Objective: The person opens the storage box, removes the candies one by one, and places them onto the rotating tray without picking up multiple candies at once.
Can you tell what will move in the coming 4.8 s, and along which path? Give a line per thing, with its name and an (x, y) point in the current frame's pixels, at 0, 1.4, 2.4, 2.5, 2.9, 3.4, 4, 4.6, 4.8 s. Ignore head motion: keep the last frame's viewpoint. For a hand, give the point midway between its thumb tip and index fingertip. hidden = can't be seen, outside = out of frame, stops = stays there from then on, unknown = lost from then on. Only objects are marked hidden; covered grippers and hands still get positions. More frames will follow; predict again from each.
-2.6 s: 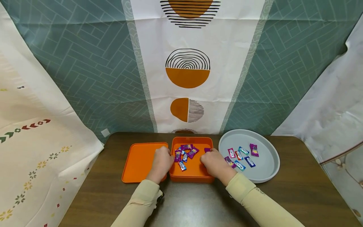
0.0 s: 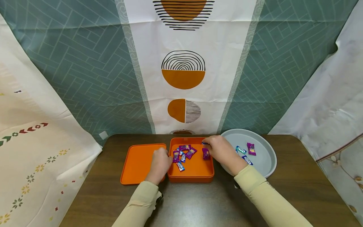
blue and white wrapped candy: (205, 143) (242, 138) (243, 144) stops
right hand: (202, 145) (240, 139) (242, 144) (242, 144) (238, 142) (211, 141) (188, 153) (189, 160) (188, 161)

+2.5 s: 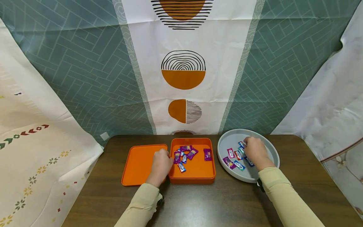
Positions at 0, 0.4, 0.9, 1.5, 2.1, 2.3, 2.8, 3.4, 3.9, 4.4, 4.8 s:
purple wrapped candy: (192, 154) (192, 154) (192, 154) (192, 154) (190, 156) (190, 158) (192, 161) (194, 162) (196, 162) (201, 152) (213, 143)
right hand: (244, 144) (239, 142) (212, 142) (189, 154) (190, 160) (190, 161) (193, 164) (194, 165) (194, 163) (198, 155) (210, 146)

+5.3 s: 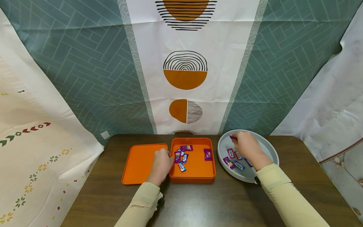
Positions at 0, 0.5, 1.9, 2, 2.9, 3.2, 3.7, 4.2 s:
purple wrapped candy: (233, 137) (254, 141) (258, 151) (258, 151) (263, 155) stops
right hand: (231, 141) (255, 146) (261, 152) (261, 152) (233, 145) (216, 143) (195, 153) (196, 157)

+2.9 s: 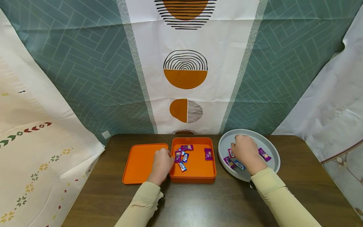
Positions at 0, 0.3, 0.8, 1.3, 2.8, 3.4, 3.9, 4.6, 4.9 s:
purple wrapped candy: (208, 154) (208, 154) hidden hidden (197, 158) (200, 151) (209, 144) (233, 139) (244, 143)
right hand: (234, 145) (216, 143) (195, 153) (197, 157) (196, 159) (196, 155) (206, 146) (231, 142) (242, 145)

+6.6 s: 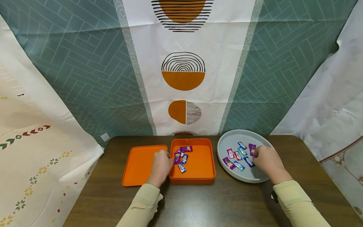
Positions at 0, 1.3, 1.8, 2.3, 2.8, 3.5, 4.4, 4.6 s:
dark blue wrapped candy: (185, 159) (185, 159) (185, 161) (186, 164) (187, 166) (189, 161) (209, 146) (215, 143)
right hand: (255, 159) (184, 154) (183, 163) (185, 167) (187, 168) (188, 163) (206, 147) (211, 144)

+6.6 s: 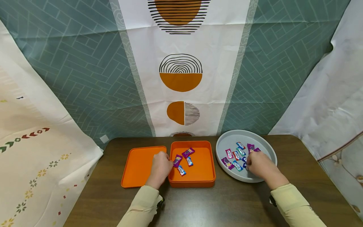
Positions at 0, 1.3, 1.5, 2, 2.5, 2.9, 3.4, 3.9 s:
right hand: (246, 167) (232, 156) (217, 151) (188, 156) (183, 164) (186, 168) (191, 171) (193, 169)

